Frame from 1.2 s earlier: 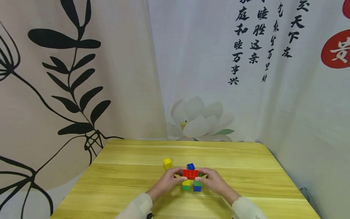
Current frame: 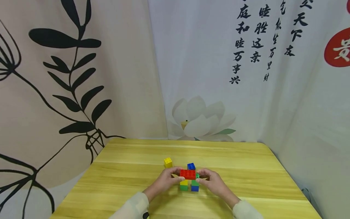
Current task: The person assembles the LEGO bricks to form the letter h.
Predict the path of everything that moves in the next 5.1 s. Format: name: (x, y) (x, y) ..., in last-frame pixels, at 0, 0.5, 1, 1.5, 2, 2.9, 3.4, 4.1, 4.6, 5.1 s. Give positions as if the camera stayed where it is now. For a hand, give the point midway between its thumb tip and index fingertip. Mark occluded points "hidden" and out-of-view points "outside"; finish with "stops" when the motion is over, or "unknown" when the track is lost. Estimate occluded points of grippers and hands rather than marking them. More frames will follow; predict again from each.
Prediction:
yellow square LEGO brick: (168, 163) (168, 163) (168, 163) (168, 163) (168, 163) (167, 162) (167, 161) (175, 161) (181, 165) (183, 167)
left hand: (182, 174) (182, 173) (172, 177) (160, 165) (161, 160) (162, 161) (163, 159) (170, 160) (177, 163) (179, 165)

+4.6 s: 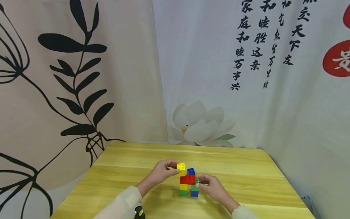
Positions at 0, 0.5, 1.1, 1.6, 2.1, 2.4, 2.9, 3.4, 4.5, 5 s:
blue square LEGO brick: (191, 172) (191, 172) (191, 172) (191, 172) (191, 172) (191, 172) (191, 172) (191, 172) (202, 168) (201, 160)
left hand: (177, 168) (179, 170) (180, 171) (181, 171) (181, 176) stops
right hand: (192, 181) (192, 181) (192, 181) (192, 181) (192, 181) (192, 181) (196, 171) (191, 170) (200, 166) (198, 159)

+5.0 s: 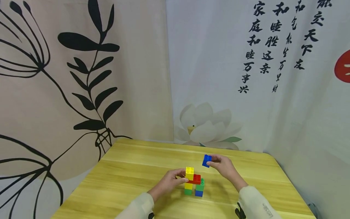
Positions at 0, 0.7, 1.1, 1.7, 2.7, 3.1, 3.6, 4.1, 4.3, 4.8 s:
blue square LEGO brick: (207, 161) (196, 159) (192, 163) (191, 166) (190, 167) (190, 167) (190, 167) (190, 161) (190, 160) (190, 158)
right hand: (204, 159) (193, 157) (189, 161) (187, 164) (188, 167) (199, 177) (198, 182) stops

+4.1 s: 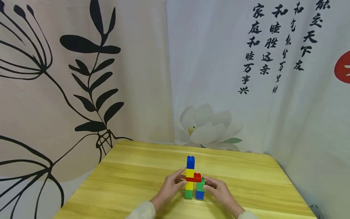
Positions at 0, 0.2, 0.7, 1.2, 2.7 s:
left hand: (183, 173) (184, 173) (184, 175) (182, 178) (185, 184)

